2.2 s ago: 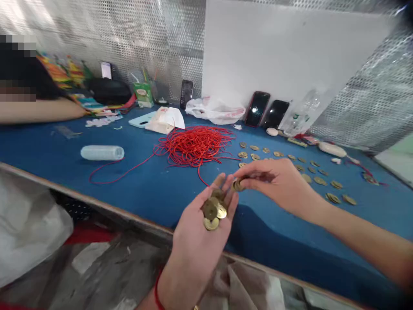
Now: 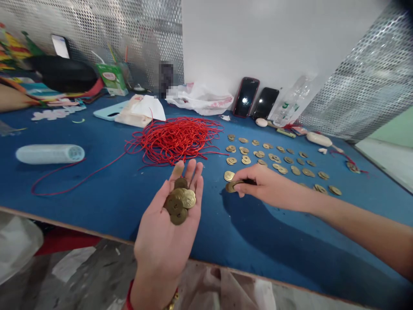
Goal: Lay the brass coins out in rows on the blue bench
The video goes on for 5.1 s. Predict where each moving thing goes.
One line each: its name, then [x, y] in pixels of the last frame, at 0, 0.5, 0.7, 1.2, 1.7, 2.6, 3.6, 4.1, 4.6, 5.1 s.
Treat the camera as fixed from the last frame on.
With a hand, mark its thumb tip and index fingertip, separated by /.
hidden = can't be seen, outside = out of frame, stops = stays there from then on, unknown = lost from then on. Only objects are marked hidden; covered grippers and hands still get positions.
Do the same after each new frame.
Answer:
right hand: [235, 188]/[236, 197] [238, 190]/[230, 197] [237, 187]/[229, 192] [228, 189]/[228, 183] [235, 188]/[224, 176] [228, 190]/[232, 184] [229, 192]/[236, 194] [226, 179]/[240, 190] stops

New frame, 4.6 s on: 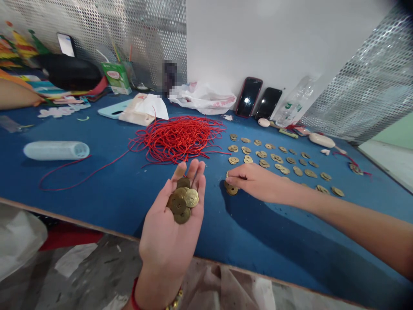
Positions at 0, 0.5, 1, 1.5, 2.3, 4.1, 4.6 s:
handful of brass coins: [183, 201] [183, 201] [183, 201] [183, 201] [183, 201] [245, 234] [244, 230]
brass coin: hidden hidden hidden [259, 180] [259, 194] stops
left hand: [172, 184]/[179, 167] [171, 185]/[179, 167] [172, 185]/[179, 169] [171, 184]/[179, 167] [172, 184]/[180, 166] [245, 201]/[248, 194] [247, 203]/[250, 189]
right hand: [226, 180]/[242, 189] [227, 179]/[241, 191] [229, 180]/[245, 192] [256, 177]/[273, 189] [268, 186]/[258, 185] [253, 227]/[246, 221] [249, 224]/[248, 215]

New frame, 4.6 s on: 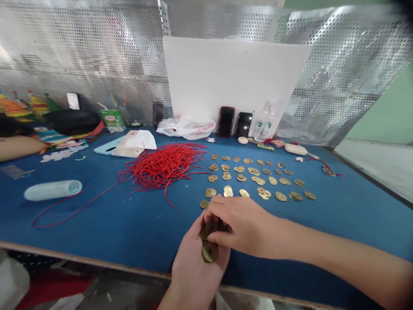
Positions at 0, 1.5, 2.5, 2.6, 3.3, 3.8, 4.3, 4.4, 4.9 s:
handful of brass coins: [209, 244] [208, 243] [213, 242] [205, 239] [184, 226] stops
brass coin: hidden hidden [226, 210] [230, 201] [229, 209] stops
left hand: [214, 219]/[213, 205] [212, 215]/[216, 210] [211, 219]/[224, 203] [204, 219]/[216, 200] [177, 210]/[191, 191] stops
right hand: [213, 238]/[213, 229] [222, 196]/[224, 199] [232, 206]/[224, 209] [234, 202]/[227, 203] [228, 208]/[238, 209] [232, 201]/[245, 207] [231, 206]/[238, 209] [231, 207]/[238, 209] [236, 201]/[232, 202]

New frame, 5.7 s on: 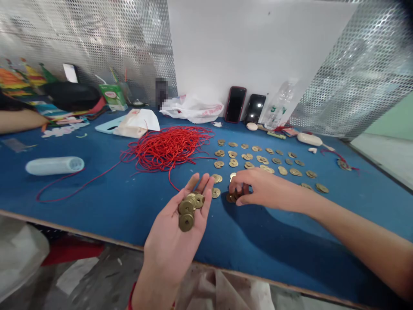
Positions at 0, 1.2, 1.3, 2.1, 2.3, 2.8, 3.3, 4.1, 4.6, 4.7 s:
handful of brass coins: [189, 210] [190, 210] [190, 210] [222, 222] [237, 225] [243, 227] [216, 212] stops
brass coin: [235, 197] [236, 195] [236, 195] [240, 193] stops
brass coin: hidden hidden hidden hidden hidden [269, 191] [262, 186] [258, 191] stops
left hand: [184, 194]/[195, 175] [185, 195]/[195, 178] [185, 195]/[195, 178] [224, 203]/[230, 187] [240, 200]/[246, 197] [247, 203]/[261, 191] [211, 194]/[223, 175] [215, 195]/[227, 178] stops
right hand: [238, 203]/[236, 198] [234, 199]/[235, 194] [234, 199]/[235, 194] [239, 210]/[235, 204] [247, 217]/[246, 214] [269, 188]/[266, 192] [258, 190]/[253, 185] [259, 193]/[255, 192] [260, 190]/[258, 197] [260, 191]/[258, 195]

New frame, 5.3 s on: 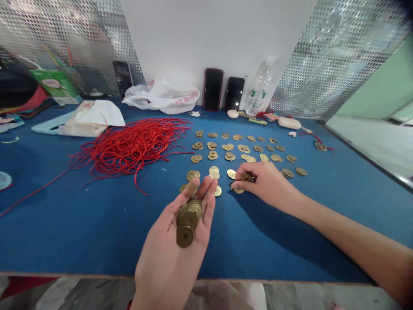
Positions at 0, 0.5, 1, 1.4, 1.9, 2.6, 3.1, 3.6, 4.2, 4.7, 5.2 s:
handful of brass coins: [188, 223] [187, 223] [186, 224] [189, 223] [222, 235] [222, 233] [210, 229] [225, 230] [246, 231] [241, 225] [237, 226]
left hand: [185, 197]/[194, 178] [184, 200]/[195, 182] [183, 199]/[195, 180] [186, 198]/[197, 182] [222, 196]/[224, 192] [227, 203]/[231, 181] [210, 202]/[221, 183] [225, 200]/[231, 185] [250, 203]/[253, 178] [237, 201]/[247, 181] [228, 204]/[242, 184]
right hand: [232, 184]/[239, 185] [237, 183]/[235, 181] [239, 177]/[236, 178] [237, 190]/[231, 185] [231, 242]/[223, 217] [235, 208]/[231, 210] [236, 188]/[235, 184] [240, 203]/[238, 195] [258, 214]/[265, 217] [273, 182]/[278, 187] [267, 184]/[269, 195]

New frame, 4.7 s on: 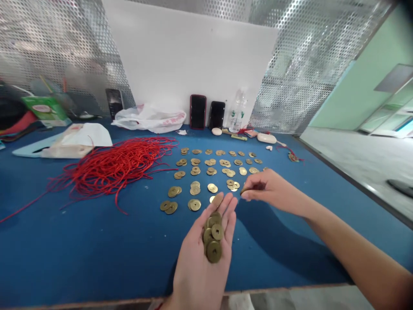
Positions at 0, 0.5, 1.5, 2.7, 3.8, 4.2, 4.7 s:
handful of brass coins: [214, 238] [212, 239] [211, 242] [217, 244] [211, 241] [214, 241] [217, 247]
brass coin: [244, 194] [241, 197] [237, 200] [237, 200] [237, 200] [237, 200] hidden
brass coin: hidden hidden hidden [221, 222] [239, 196] [243, 198] hidden
left hand: [211, 214]/[221, 195] [204, 219]/[217, 198] [203, 220]/[215, 202] [219, 213]/[221, 202] [207, 218]/[222, 199] [208, 218]/[219, 200] [217, 216]/[219, 194]
right hand: [242, 194]/[248, 199] [240, 197]/[244, 207] [241, 202]/[259, 211] [225, 221]/[223, 227] [240, 196]/[238, 193] [238, 189]/[240, 192] [222, 234]/[214, 227]

